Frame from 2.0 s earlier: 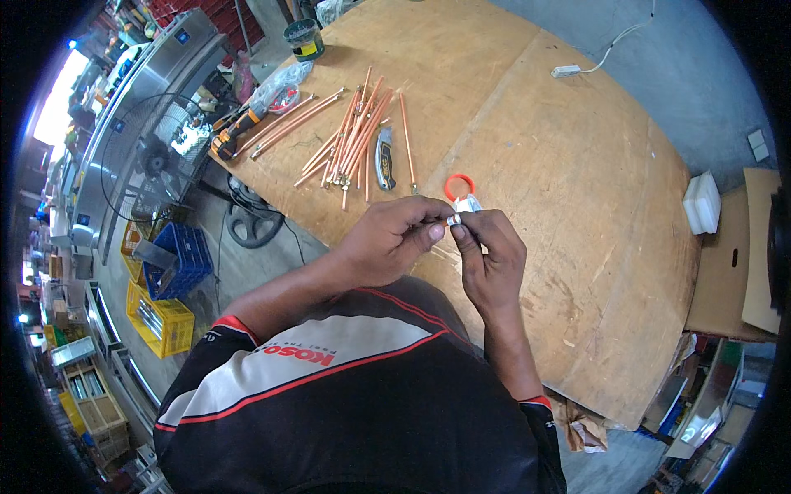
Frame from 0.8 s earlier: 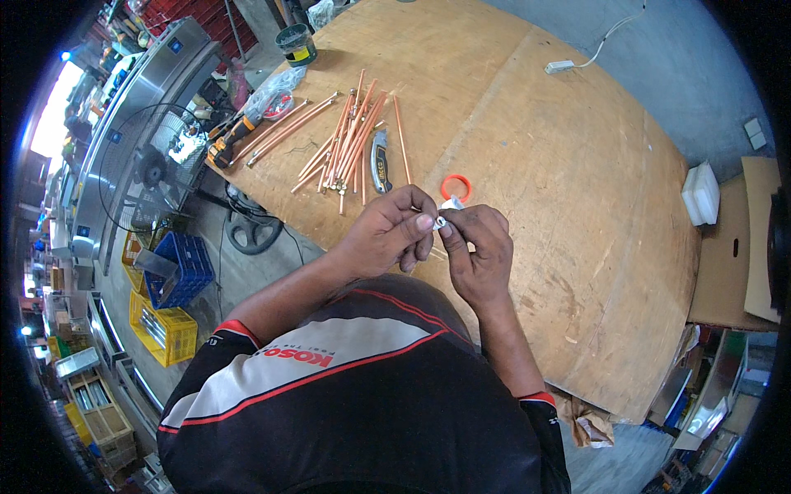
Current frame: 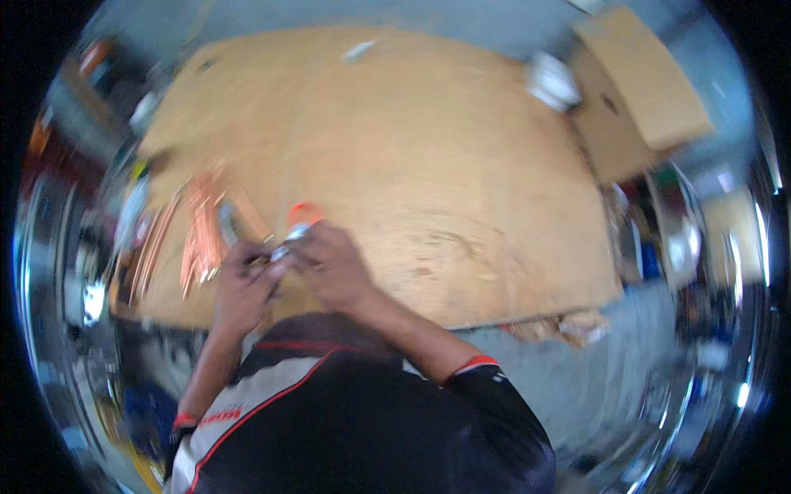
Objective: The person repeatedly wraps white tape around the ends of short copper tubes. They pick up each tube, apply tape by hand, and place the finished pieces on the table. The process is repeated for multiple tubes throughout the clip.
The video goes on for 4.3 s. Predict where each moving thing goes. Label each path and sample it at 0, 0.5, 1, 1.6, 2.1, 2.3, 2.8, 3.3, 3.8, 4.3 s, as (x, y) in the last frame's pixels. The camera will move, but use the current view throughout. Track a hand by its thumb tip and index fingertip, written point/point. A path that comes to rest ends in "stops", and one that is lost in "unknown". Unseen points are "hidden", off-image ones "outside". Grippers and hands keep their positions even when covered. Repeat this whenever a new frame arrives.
copper tube with brass nuts: (272, 257) (309, 258) (261, 281) (256, 279) (267, 258) (263, 269) (285, 267) (271, 275) (280, 270) (279, 255)
white thread seal tape roll: (299, 232) (338, 246) (309, 255) (314, 241) (301, 237) (293, 245) (311, 250) (295, 251) (297, 250) (301, 242)
left hand: (280, 263)/(270, 255) (308, 261)/(307, 248) (275, 264)/(286, 255) (266, 264)/(282, 258) (266, 258)/(271, 255) (256, 265)/(267, 270) (277, 270)/(283, 269) (262, 286)/(271, 273) (272, 274)/(279, 274) (272, 264)/(278, 258)
right hand: (289, 265)/(285, 251) (320, 264)/(320, 253) (292, 273)/(299, 261) (292, 266)/(297, 252) (281, 264)/(286, 251) (274, 272)/(281, 259) (291, 276)/(296, 266) (280, 279)/(286, 267) (286, 276)/(290, 264) (288, 263)/(293, 252)

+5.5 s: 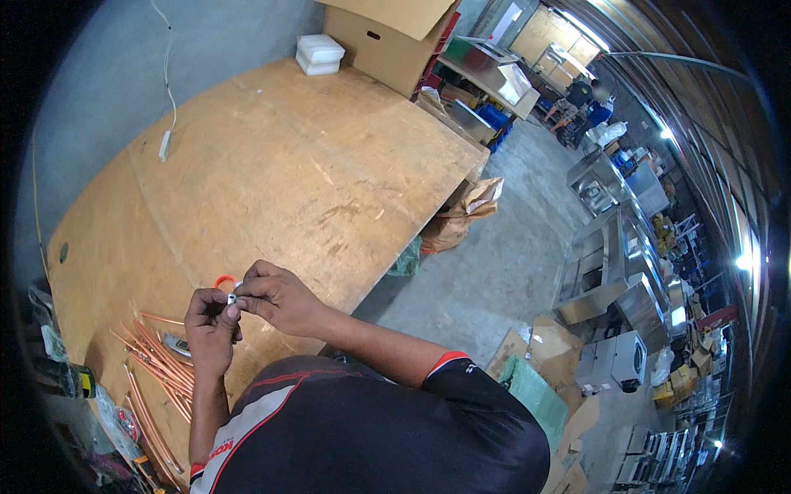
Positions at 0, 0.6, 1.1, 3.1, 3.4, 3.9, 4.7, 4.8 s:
copper tube with brass nuts: (230, 303) (233, 301) (231, 304) (192, 337) (178, 324) (180, 321) (185, 313) (195, 307)
white thread seal tape roll: (240, 285) (238, 286) (238, 285) hidden hidden hidden (285, 324) (290, 322)
left hand: (233, 303)/(226, 298) (226, 293)/(225, 297) (232, 307)/(224, 302) (144, 293)/(157, 283) (117, 282)/(130, 269) (112, 287)/(121, 276) (140, 340)/(158, 323) (199, 348)/(208, 345)
right hand: (240, 307)/(237, 299) (239, 308)/(239, 300) (241, 311)/(238, 300) (323, 285)/(322, 276) (263, 348)/(261, 327) (254, 354)/(254, 342) (277, 319)/(278, 307) (279, 314)/(283, 304)

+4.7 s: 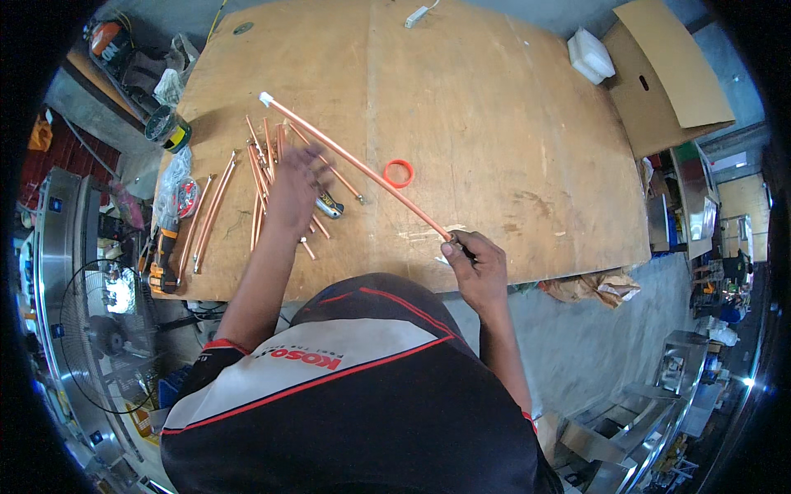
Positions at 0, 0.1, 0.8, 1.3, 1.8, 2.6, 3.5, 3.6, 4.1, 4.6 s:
copper tube with brass nuts: (358, 164) (374, 168) (390, 186) (496, 272) (432, 236) (441, 261) (431, 207) (450, 203) (467, 199) (428, 214)
white thread seal tape roll: (445, 257) (452, 260) (502, 287) (603, 272) hidden hidden (471, 216) (474, 217) (489, 204) (473, 209)
left hand: (284, 147)/(315, 148) (339, 203)/(348, 206) (451, 239)/(446, 226) (358, 279)/(339, 237) (418, 245)/(423, 208) (430, 270)/(419, 269) (445, 213)/(441, 196) (449, 212)/(439, 202) (473, 208)/(461, 191) (454, 211)/(441, 220)
right hand: (444, 248)/(450, 237) (450, 246)/(457, 240) (502, 271)/(506, 268) (585, 285)/(601, 281) (497, 270)/(507, 262) (452, 278)/(459, 259) (481, 229)/(476, 190) (482, 227)/(481, 185) (482, 223)/(493, 173) (466, 219)/(469, 184)

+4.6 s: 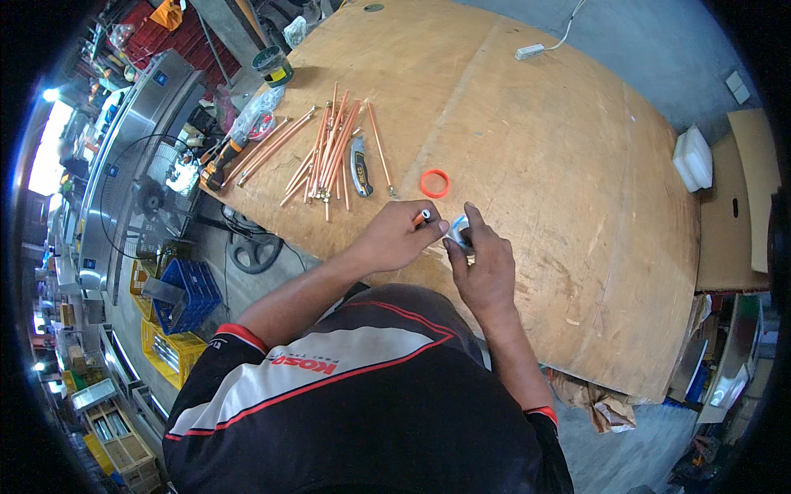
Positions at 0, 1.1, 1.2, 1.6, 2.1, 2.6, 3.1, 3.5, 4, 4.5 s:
copper tube with brass nuts: (419, 220) (447, 216) (449, 215) (453, 215) (449, 218) (349, 251) (427, 232) (430, 217) (416, 209) (451, 228)
white thread seal tape roll: (461, 233) (481, 237) (481, 239) (481, 238) (480, 236) (479, 234) (478, 232) (456, 229) (441, 216) (472, 214)
left hand: (444, 228)/(432, 232) (442, 224)/(439, 193) (442, 225)/(439, 196) (444, 224)/(450, 211) (450, 224)/(452, 204) (444, 216)/(449, 207) (449, 231)/(455, 218) (429, 217)/(428, 197) (411, 217)/(410, 201) (445, 236)/(450, 223)
right hand: (451, 241)/(467, 206) (458, 217)/(458, 217) (458, 217)/(460, 218) (461, 212)/(461, 216) (465, 212)/(464, 217) (452, 216)/(453, 211) (452, 222)/(458, 216) (437, 227)/(446, 209) (431, 217)/(437, 208) (465, 227)/(472, 221)

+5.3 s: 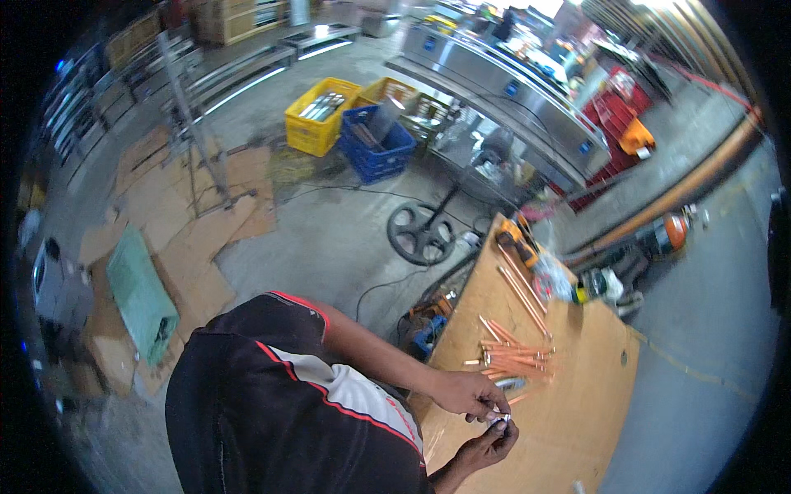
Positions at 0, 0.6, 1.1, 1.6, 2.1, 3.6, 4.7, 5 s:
copper tube with brass nuts: (494, 414) (371, 281) (280, 242) (316, 261) (332, 264) (322, 287) (314, 295) (320, 293)
white thread seal tape roll: hidden hidden hidden hidden (308, 239) (297, 260) stops
left hand: (492, 421)/(503, 416) (373, 291)/(378, 277) (283, 243)/(286, 240) (328, 269)/(326, 264) (326, 267)/(330, 268) (318, 292)/(323, 289) (320, 281)/(324, 294) (315, 291)/(319, 296)
right hand: (506, 423)/(499, 422) (382, 278)/(387, 280) (293, 242)/(311, 233) (331, 260)/(333, 250) (340, 267)/(342, 262) (333, 292)/(336, 282) (330, 291)/(331, 278) (329, 293)/(330, 282)

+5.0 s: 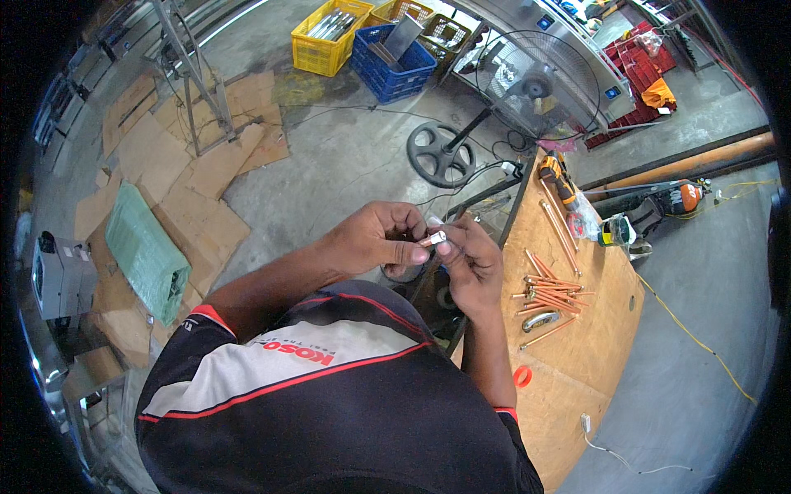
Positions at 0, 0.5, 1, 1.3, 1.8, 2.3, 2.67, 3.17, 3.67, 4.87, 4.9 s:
copper tube with brass nuts: (424, 243) (426, 246) (406, 253) (416, 248) (410, 256) (423, 244) (403, 270) (442, 222) (541, 301) (540, 437) (541, 437)
white thread seal tape roll: (435, 222) (438, 220) (432, 225) (441, 227) (434, 229) (438, 232) (443, 260) (490, 347) (511, 387) stops
left hand: (422, 243)/(420, 246) (425, 241)/(424, 247) (415, 240)/(413, 259) (413, 249)/(411, 253) (423, 237)/(420, 249) (423, 244)/(420, 253) (409, 273)/(390, 275) (460, 145)/(460, 176) (591, 260)/(580, 280) (532, 397)/(516, 393) (529, 394)/(514, 390)
right hand: (436, 243)/(433, 230) (437, 244)/(435, 230) (424, 252)/(421, 235) (429, 252)/(427, 240) (434, 248)/(430, 238) (431, 251)/(432, 240) (432, 277)/(432, 266) (487, 371)/(503, 367) (475, 340)/(472, 333) (557, 483)/(560, 471) (556, 490)/(558, 479)

